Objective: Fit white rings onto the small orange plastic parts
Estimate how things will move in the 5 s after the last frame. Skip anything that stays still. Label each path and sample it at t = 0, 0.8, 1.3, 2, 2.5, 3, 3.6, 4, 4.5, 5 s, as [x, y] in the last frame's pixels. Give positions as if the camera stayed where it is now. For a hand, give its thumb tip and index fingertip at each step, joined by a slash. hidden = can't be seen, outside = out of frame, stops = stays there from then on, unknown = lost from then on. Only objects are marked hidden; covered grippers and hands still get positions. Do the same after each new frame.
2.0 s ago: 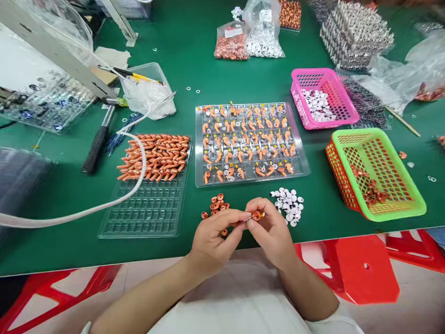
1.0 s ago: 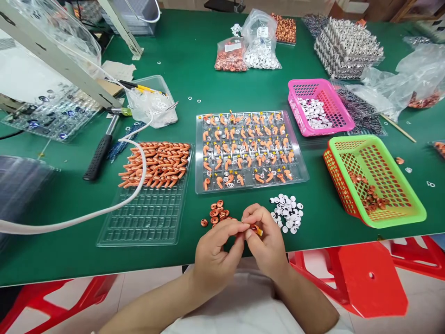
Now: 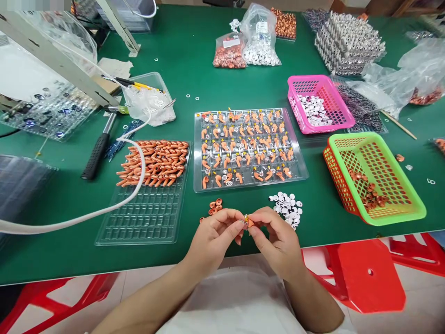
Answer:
small orange plastic part with yellow tab and white ring: [248, 223] [249, 221] [255, 230] [235, 230] [236, 227] [252, 242] [248, 230] [251, 233] [256, 224] [253, 222]
small round copper-orange cap: hidden hidden hidden hidden hidden hidden [246, 218] [243, 230] [250, 224] [248, 224]
left hand: [246, 220]/[246, 225] [248, 223]/[248, 227] [248, 234]/[252, 228] [227, 239]/[233, 229] [231, 232]/[240, 210] [217, 200]/[222, 199] [246, 208]/[253, 204] [248, 222]/[257, 217] [252, 229]/[256, 224] [250, 224]/[255, 223]
right hand: [252, 228]/[248, 221] [253, 226]/[248, 220] [257, 236]/[251, 217] [242, 238]/[236, 238] [244, 233]/[239, 236] [257, 242]/[255, 247] [254, 237]/[248, 236] [257, 238]/[253, 240] [258, 224]/[260, 229] [256, 222]/[255, 228]

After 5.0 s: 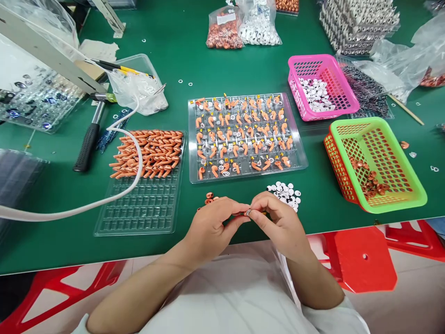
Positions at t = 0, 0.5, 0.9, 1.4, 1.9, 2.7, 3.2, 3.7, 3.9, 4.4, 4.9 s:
left hand: [246, 214]/[252, 212] [244, 215]/[250, 215] [242, 221]/[249, 216] [245, 216]/[245, 208] [246, 219]/[246, 213] [241, 219]/[244, 216] [238, 220]/[242, 217] [242, 211]/[245, 211] [240, 213]/[242, 214] [242, 219]/[250, 213] [242, 223]/[245, 216]
right hand: [253, 212]/[252, 218] [249, 213]/[251, 217] [248, 215]/[251, 219] [251, 219]/[248, 209] [250, 219]/[245, 213] [247, 220]/[247, 219] [246, 221]/[242, 216] [247, 217]/[246, 213] [245, 219]/[243, 217] [250, 216]/[248, 213] [247, 219]/[244, 220]

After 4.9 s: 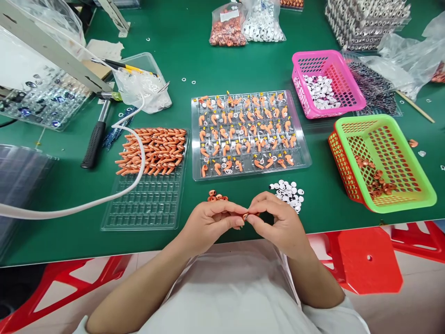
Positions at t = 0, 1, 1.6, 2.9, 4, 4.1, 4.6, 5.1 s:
small orange plastic part with yellow tab and white ring: [252, 214] [246, 228] [249, 217] [249, 212] [247, 214] [247, 214] [248, 211] [254, 208]
small round copper-orange cap: [245, 217] [244, 231] [248, 219] hidden [251, 219] stops
left hand: [245, 220]/[248, 213] [244, 233]/[249, 232] [249, 220]/[253, 220] [241, 209]/[246, 209] [244, 220]/[253, 214] [245, 219]/[253, 214] [245, 213]/[253, 206] [250, 209]/[259, 203]
right hand: [249, 217]/[247, 217] [246, 230]/[240, 230] [251, 217]/[242, 220] [255, 215]/[250, 213] [257, 216]/[249, 215] [259, 215]/[251, 214] stops

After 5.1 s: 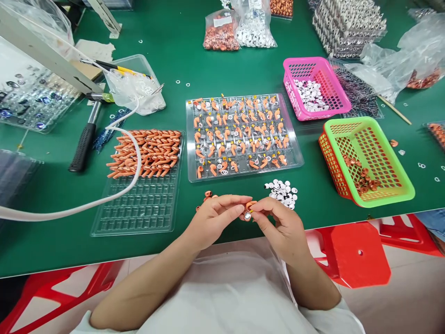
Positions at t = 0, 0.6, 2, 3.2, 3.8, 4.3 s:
left hand: [246, 208]/[255, 202] [249, 211]/[251, 205] [246, 214]/[252, 210] [244, 211]/[248, 207] [243, 204]/[244, 201] [241, 207]/[244, 203]
right hand: [255, 214]/[250, 212] [256, 212]/[256, 211] [250, 212]/[249, 215] [247, 209]/[247, 212] [251, 215]/[240, 204] [248, 215]/[238, 203]

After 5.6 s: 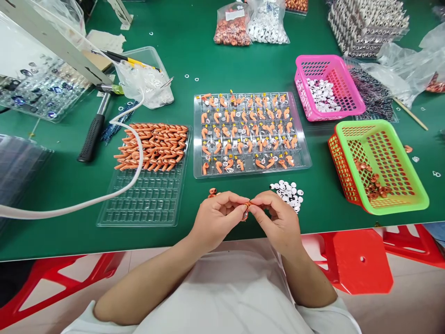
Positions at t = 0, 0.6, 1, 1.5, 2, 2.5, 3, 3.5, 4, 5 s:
small round copper-orange cap: [245, 216] [247, 215] [249, 215] [246, 215] [247, 213] [247, 214] [247, 211] [251, 209] hidden hidden
right hand: [253, 207]/[251, 207] [252, 210]/[251, 210] [258, 207]/[256, 207] [256, 207]/[252, 206] [255, 207]/[251, 213] [254, 208]/[250, 213] [253, 214]/[256, 205] [260, 210]/[258, 212] [259, 211]/[256, 215] [254, 211]/[252, 210]

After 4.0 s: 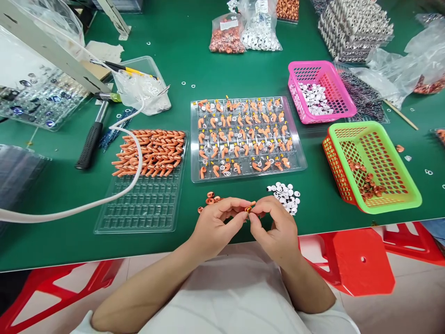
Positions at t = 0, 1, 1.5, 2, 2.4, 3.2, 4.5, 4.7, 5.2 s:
small round copper-orange cap: hidden hidden [247, 221] [244, 218] hidden hidden [245, 212] [245, 213] [247, 210]
left hand: [248, 214]/[252, 208] [242, 213]/[248, 209] [243, 213]/[250, 211] [240, 214]/[249, 210] [238, 211]/[247, 208] [240, 214]/[247, 210] [240, 207]/[247, 204] stops
right hand: [255, 213]/[252, 217] [251, 214]/[248, 213] [250, 212]/[249, 217] [250, 212]/[250, 217] [247, 210]/[248, 216] [249, 211]/[249, 217] [248, 217]/[247, 211] [246, 215]/[247, 213] [251, 213]/[249, 212]

